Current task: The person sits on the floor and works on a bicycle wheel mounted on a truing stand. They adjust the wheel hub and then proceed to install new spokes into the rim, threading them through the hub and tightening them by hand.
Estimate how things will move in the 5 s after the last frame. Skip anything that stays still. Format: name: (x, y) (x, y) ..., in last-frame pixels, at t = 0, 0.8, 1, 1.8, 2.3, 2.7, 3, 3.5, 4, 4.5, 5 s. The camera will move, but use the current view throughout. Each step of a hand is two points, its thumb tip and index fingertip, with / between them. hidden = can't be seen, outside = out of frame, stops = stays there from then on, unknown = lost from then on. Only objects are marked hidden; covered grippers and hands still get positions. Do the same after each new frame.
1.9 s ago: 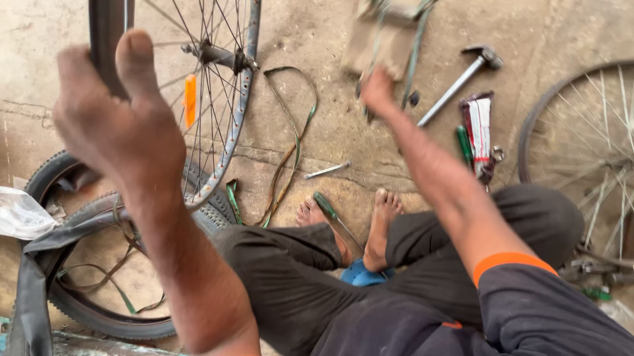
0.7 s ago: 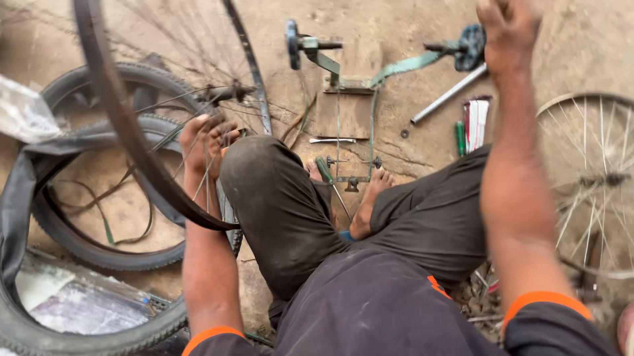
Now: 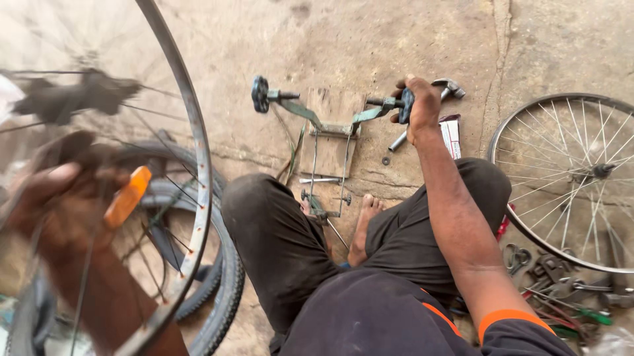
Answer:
bicycle wheel with rusty rim and orange reflector: (79, 104) (358, 88) (348, 83) (332, 73) (336, 71) (334, 70) (338, 69) (334, 81) (333, 75) (335, 73) (338, 76)
green truing stand with knobs and wooden base: (333, 129) (345, 122) (341, 120) (335, 117) (336, 117) (338, 115) (342, 110) (342, 111) (342, 109) (341, 116) (350, 113)
left hand: (75, 179)/(76, 149) (319, 126)/(323, 117) (316, 121)/(324, 119) (322, 121)/(322, 116) (326, 119)/(323, 113) (322, 120)/(322, 116) (324, 119)/(319, 112) (312, 115)/(323, 123) (321, 121)/(323, 121) (322, 116)/(327, 118) (319, 112)/(326, 123)
right hand: (411, 78)/(400, 83) (417, 89)/(410, 89) (419, 85)/(407, 97) (419, 82)/(416, 103) (419, 84)/(419, 107) (418, 84)/(411, 87) (417, 98)/(418, 73) (435, 88)/(429, 81) (417, 101)/(419, 75) (430, 92)/(418, 94) (416, 110)/(421, 79)

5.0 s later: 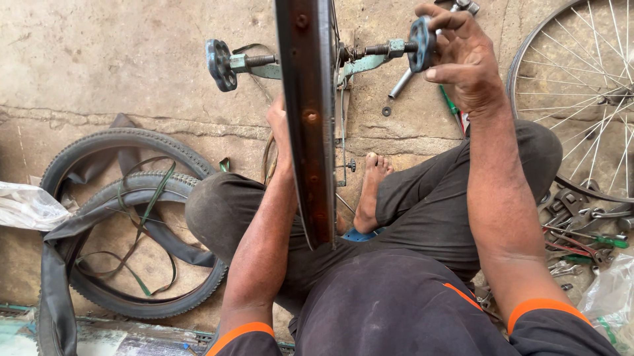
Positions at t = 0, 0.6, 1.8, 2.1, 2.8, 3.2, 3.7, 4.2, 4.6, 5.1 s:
bicycle wheel with rusty rim and orange reflector: (309, 61) (303, 60) (306, 60) (309, 60) (331, 44) stops
green truing stand with knobs and wooden base: (337, 83) (328, 81) (329, 81) (327, 81) (325, 81) (326, 76) (321, 75) (321, 61) (324, 73) (326, 70)
left hand: (297, 87)/(310, 97) (296, 88)/(312, 101) (291, 92)/(307, 85) (302, 90)/(311, 84) (254, 55)/(236, 56) (233, 9)/(230, 11) (220, 13)/(217, 21) (234, 4)/(225, 5) (235, 26)/(223, 7) (241, 17)/(225, 4)
right hand: (426, 71)/(431, 20) (440, 53)/(433, 10) (445, 19)/(414, 20) (431, 27)/(416, 18) (419, 40)/(420, 4) (398, 12)/(400, 33) (387, 20)/(398, 26) outside (396, 5)/(405, 17) (392, 22)/(410, 28)

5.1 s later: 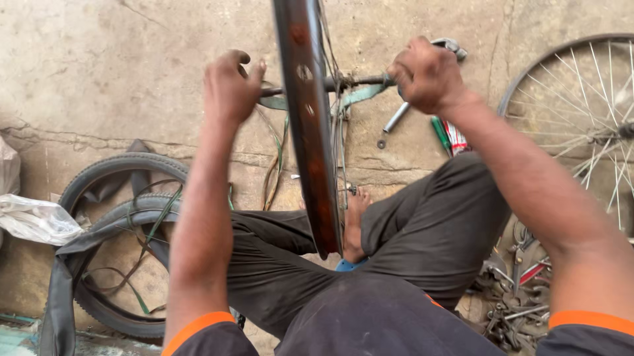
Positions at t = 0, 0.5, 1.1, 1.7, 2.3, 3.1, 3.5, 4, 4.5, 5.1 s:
bicycle wheel with rusty rim and orange reflector: (311, 87) (319, 77) (318, 85) (317, 94) (319, 84) (324, 106) (329, 99) (323, 96) stops
left hand: (257, 63)/(245, 53) (313, 93)/(304, 70) (303, 97)/(303, 80) (300, 121)/(294, 103) (325, 165)/(327, 156) (327, 183)/(335, 183) (332, 180)/(336, 177) (327, 170)/(330, 175) (329, 175)/(333, 174) (330, 173)/(336, 172)
right hand: (388, 71)/(405, 76) (372, 69)/(373, 59) (359, 79)/(365, 92) (352, 87)/(353, 76) (359, 73)/(353, 63) (361, 63)/(364, 71) (366, 33)/(367, 41) (368, 74)/(372, 80) (372, 39)/(373, 58) (350, 91)/(351, 98)

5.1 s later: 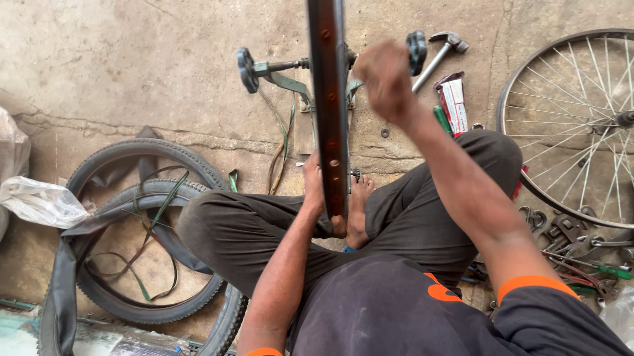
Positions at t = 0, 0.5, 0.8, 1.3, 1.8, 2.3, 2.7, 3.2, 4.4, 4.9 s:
bicycle wheel with rusty rim and orange reflector: (329, 65) (333, 64) (331, 62) (332, 65) (340, 64) (341, 61) (343, 59) (332, 64) (334, 67) (345, 69)
right hand: (352, 67)/(353, 75) (370, 118)/(365, 110) (355, 58)/(356, 59) (358, 69)/(358, 73) (380, 67)/(378, 69) (368, 41)/(363, 45) (381, 25)/(382, 23) (358, 68)/(359, 62) (359, 82)/(362, 70) (362, 79)/(362, 86)

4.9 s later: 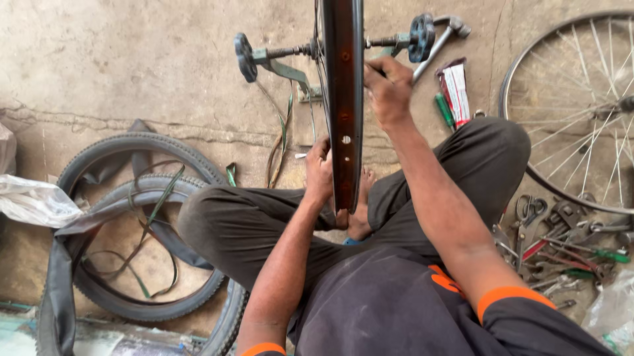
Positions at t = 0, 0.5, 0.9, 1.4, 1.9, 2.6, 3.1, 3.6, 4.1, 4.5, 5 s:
bicycle wheel with rusty rim and orange reflector: (339, 54) (341, 56) (335, 42) (330, 42) (325, 47) (324, 41) (319, 33) (292, 15) (326, 34) stops
maroon and white packet of spokes: (454, 91) (454, 91) (454, 91) (454, 91) (454, 91) (454, 91) (454, 91) (454, 91) (489, 56) (591, 32) (419, 105)
left hand: (338, 143)/(341, 136) (337, 145)/(339, 139) (334, 140)/(338, 134) (332, 147)/(339, 144) (328, 147)/(335, 146) (327, 145)/(333, 145) (317, 137)/(315, 122) (302, 119)/(311, 117) (300, 157)/(287, 138) (424, 106)/(445, 124) (388, 114)/(393, 121)
right hand: (357, 65)/(357, 72) outside (357, 46)/(354, 42) (361, 38)/(362, 36) (354, 52)/(355, 65) (347, 58)/(351, 47) (364, 118)/(351, 93) (458, 93)/(465, 84) (465, 115)/(472, 108) (460, 110)/(473, 100) (414, 139)/(414, 133)

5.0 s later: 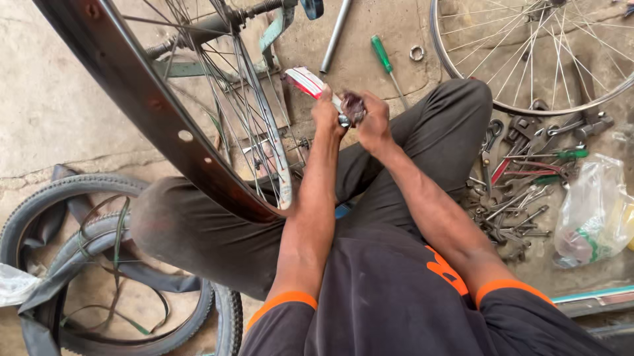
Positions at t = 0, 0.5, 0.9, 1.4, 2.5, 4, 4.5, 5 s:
maroon and white packet of spokes: (322, 92) (330, 96) (340, 93) (371, 66) (368, 71) (331, 58) (344, 51) (329, 67)
left hand: (325, 86)/(333, 91) (328, 87)/(335, 93) (331, 79)/(339, 86) (345, 99)/(328, 86) (354, 88)/(330, 66) (325, 76)/(330, 74) (340, 73)/(335, 76) (335, 81)/(330, 81)
right hand: (352, 111)/(350, 104) (362, 140)/(360, 136) (370, 149)/(373, 137) (369, 41)/(367, 47) (377, 69)/(376, 65) (356, 71)/(360, 58) (359, 69)/(361, 71) (342, 117)/(334, 96)

